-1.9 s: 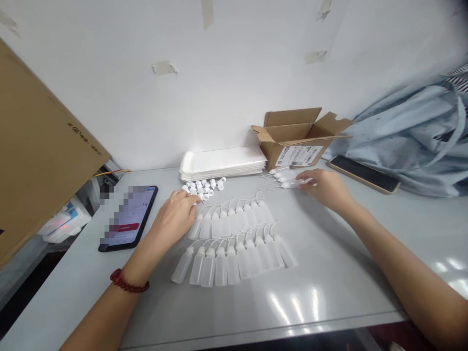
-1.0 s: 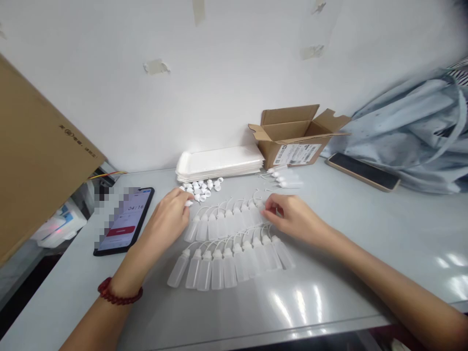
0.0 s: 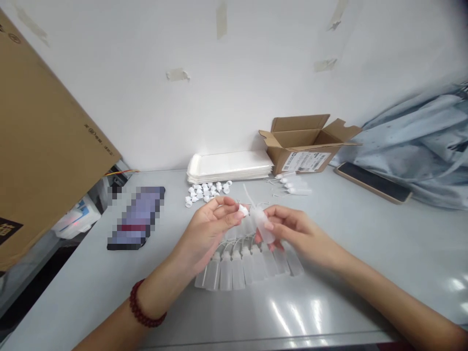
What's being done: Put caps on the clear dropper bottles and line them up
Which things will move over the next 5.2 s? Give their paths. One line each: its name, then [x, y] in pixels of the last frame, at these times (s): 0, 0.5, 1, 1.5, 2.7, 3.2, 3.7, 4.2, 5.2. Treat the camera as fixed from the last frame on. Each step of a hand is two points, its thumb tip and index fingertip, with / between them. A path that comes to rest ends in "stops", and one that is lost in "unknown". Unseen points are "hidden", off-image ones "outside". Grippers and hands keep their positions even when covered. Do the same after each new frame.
clear dropper bottle: [263, 225] [257, 234] [256, 229] [255, 229] [257, 232] [256, 232] [256, 233] [260, 232] [265, 231]
small white cap: [244, 211] [246, 217] [247, 213] [246, 213] [243, 219] [242, 222] [242, 225] [245, 227] [251, 231]
left hand: [243, 213]/[235, 207] [250, 219]/[239, 215] [249, 218]/[242, 212] [246, 218]/[240, 214] [246, 225]/[244, 214] [246, 219]/[238, 231] [246, 228]/[247, 227] [249, 226]/[249, 234] [256, 230]/[251, 257]
right hand: [264, 222]/[264, 228] [259, 231]/[250, 236] [262, 233]/[250, 235] [262, 233]/[249, 232] [263, 228]/[254, 229] [263, 231]/[257, 231] [262, 231]/[257, 234] [264, 225]/[257, 229] [269, 231]/[258, 231]

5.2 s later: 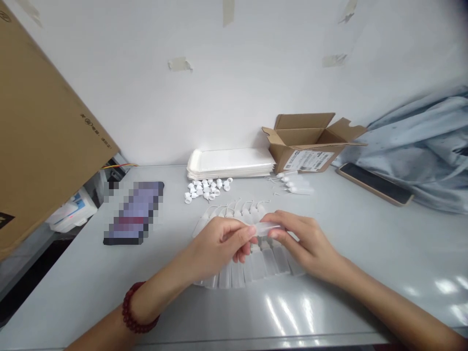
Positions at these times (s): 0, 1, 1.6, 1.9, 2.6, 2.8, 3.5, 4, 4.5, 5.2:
clear dropper bottle: [265, 229] [266, 232] [265, 231] [270, 210] [311, 196] [312, 197] [307, 195] stops
clear dropper bottle: [295, 263] [295, 263] [295, 263] [295, 263] [295, 263] [295, 263] [295, 263] [295, 263] [296, 260] [299, 254]
small white cap: [252, 229] [257, 232] [255, 233] [261, 209] [301, 197] [302, 196] [297, 196] stops
small white cap: hidden hidden hidden hidden [192, 195] [187, 202] [191, 204] [195, 195] [199, 190] [210, 196]
left hand: [257, 229]/[252, 255] [259, 235]/[249, 262] [256, 239]/[251, 250] [240, 219]/[248, 219] [191, 201]/[192, 201] [189, 203]/[191, 204] [190, 207]/[195, 204] [196, 198]/[199, 191] [201, 193]/[204, 188] [212, 198]/[215, 193]
right hand: [270, 230]/[260, 229] [270, 222]/[265, 235] [264, 220]/[279, 237] [275, 202]/[278, 218] [312, 196]/[310, 195] [314, 197]/[312, 195] [302, 194]/[303, 196] [302, 194]/[304, 190] [294, 241]/[318, 248] [297, 251]/[321, 256]

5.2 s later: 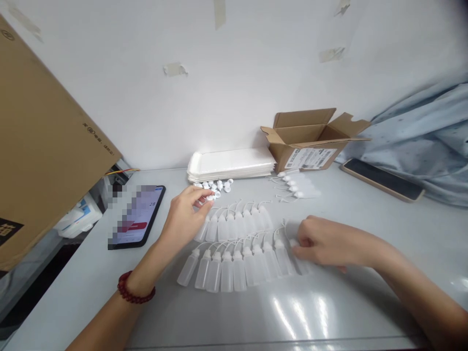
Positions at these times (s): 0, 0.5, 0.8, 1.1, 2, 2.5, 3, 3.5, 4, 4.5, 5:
clear dropper bottle: [300, 256] [280, 223] [267, 226] [269, 234] [262, 228] [262, 225] [268, 225] [269, 223] [268, 228] [269, 224] [267, 221]
small white cap: [211, 198] [250, 215] [251, 215] [252, 216] [251, 217] [248, 219] [252, 224] stops
left hand: [212, 200]/[215, 196] [253, 217]/[251, 211] [254, 216]/[254, 210] [253, 216]/[255, 212] [252, 218]/[250, 216] [250, 222]/[250, 220] [255, 226]/[255, 224] [252, 223]/[252, 234] [255, 227]/[256, 240] [253, 224]/[251, 241] [252, 225]/[255, 232]
right hand: [301, 252]/[326, 257] [276, 222]/[291, 233] [261, 236]/[265, 234] [263, 227]/[261, 244] [264, 233]/[256, 234] [270, 220]/[276, 249] [271, 212]/[266, 228] [271, 209]/[267, 219] [271, 210]/[269, 219] [277, 202]/[268, 219] [277, 206]/[265, 219]

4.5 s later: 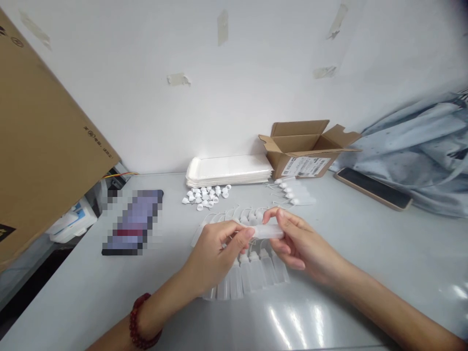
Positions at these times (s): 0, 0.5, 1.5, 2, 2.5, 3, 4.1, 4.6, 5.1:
clear dropper bottle: [266, 231] [266, 227] [262, 231] [259, 235] [259, 234] [258, 234] [263, 226] [305, 207] [305, 208]
small white cap: [250, 231] [249, 229] [251, 233] [249, 237] [249, 238] [249, 239] [250, 230] [296, 209] [296, 208]
left hand: [251, 230]/[249, 248] [249, 232]/[252, 238] [251, 239]/[256, 236] [254, 244]/[245, 257] [255, 246]/[249, 251] [251, 247]/[250, 249] [235, 228]/[242, 225] [200, 212]/[207, 208] [195, 214]/[205, 214]
right hand: [275, 209]/[266, 226] [275, 213]/[262, 226] [269, 222]/[265, 233] [266, 225]/[262, 238] [267, 223]/[265, 239] [266, 223]/[267, 240] [275, 210]/[279, 226] [310, 205]/[308, 205] [309, 205]/[313, 208]

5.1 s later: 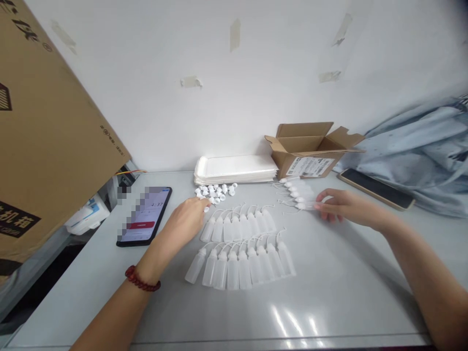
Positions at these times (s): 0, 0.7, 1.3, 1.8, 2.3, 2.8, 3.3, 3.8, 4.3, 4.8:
clear dropper bottle: [286, 259] [286, 259] [286, 259] [287, 258] [287, 224] [264, 228] [265, 231] [267, 230] stops
small white cap: [207, 208] [204, 209] [203, 205] [227, 205] [237, 212] [254, 224] [251, 227] [253, 227] [256, 230] [256, 231]
left hand: [203, 210]/[212, 210] [202, 211]/[208, 214] [204, 206]/[206, 205] [230, 209]/[231, 205] [244, 215]/[241, 216] [259, 229]/[264, 221] [254, 230]/[262, 224] [254, 230]/[260, 230] [257, 231]/[255, 243] [258, 231]/[251, 250]
right hand: [314, 203]/[317, 206] [321, 210]/[322, 208] [321, 207]/[326, 209] [286, 255]/[303, 257] [285, 226]/[302, 231] [265, 237]/[262, 238] [266, 237]/[260, 230] [273, 224]/[275, 247] [276, 223]/[281, 249] [277, 219]/[277, 243]

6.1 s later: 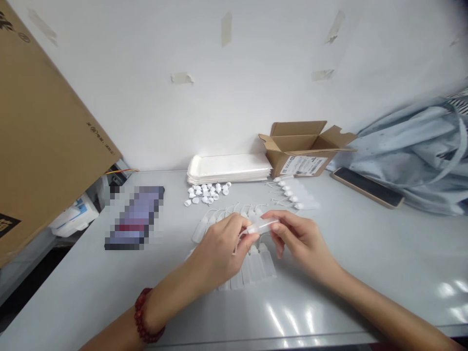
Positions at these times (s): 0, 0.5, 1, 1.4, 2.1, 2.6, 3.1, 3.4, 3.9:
clear dropper bottle: [263, 226] [262, 226] [263, 228] [278, 195] [293, 174] [290, 178] stops
clear dropper bottle: [262, 220] [262, 220] [262, 220] [262, 220] [262, 220] [262, 220] [262, 219] [264, 220] [257, 236]
small white cap: [250, 229] [251, 228] [253, 230] [267, 196] [283, 177] stops
small white cap: hidden hidden hidden [196, 200] [186, 203] [188, 205] [216, 209] [233, 215] [244, 219]
left hand: [253, 233]/[250, 237] [253, 230]/[249, 250] [254, 237]/[256, 240] [195, 199]/[200, 199] [190, 204]/[192, 205] [189, 207]/[193, 207] [219, 212]/[214, 210] [237, 218]/[231, 212] [245, 220]/[244, 215]
right hand: [273, 223]/[262, 222] [271, 221]/[262, 225] [272, 221]/[264, 229] [285, 196]/[282, 191] [295, 177]/[289, 173] [282, 195]/[282, 201] [263, 217]/[274, 228] [263, 215]/[274, 226] [257, 243]/[259, 246]

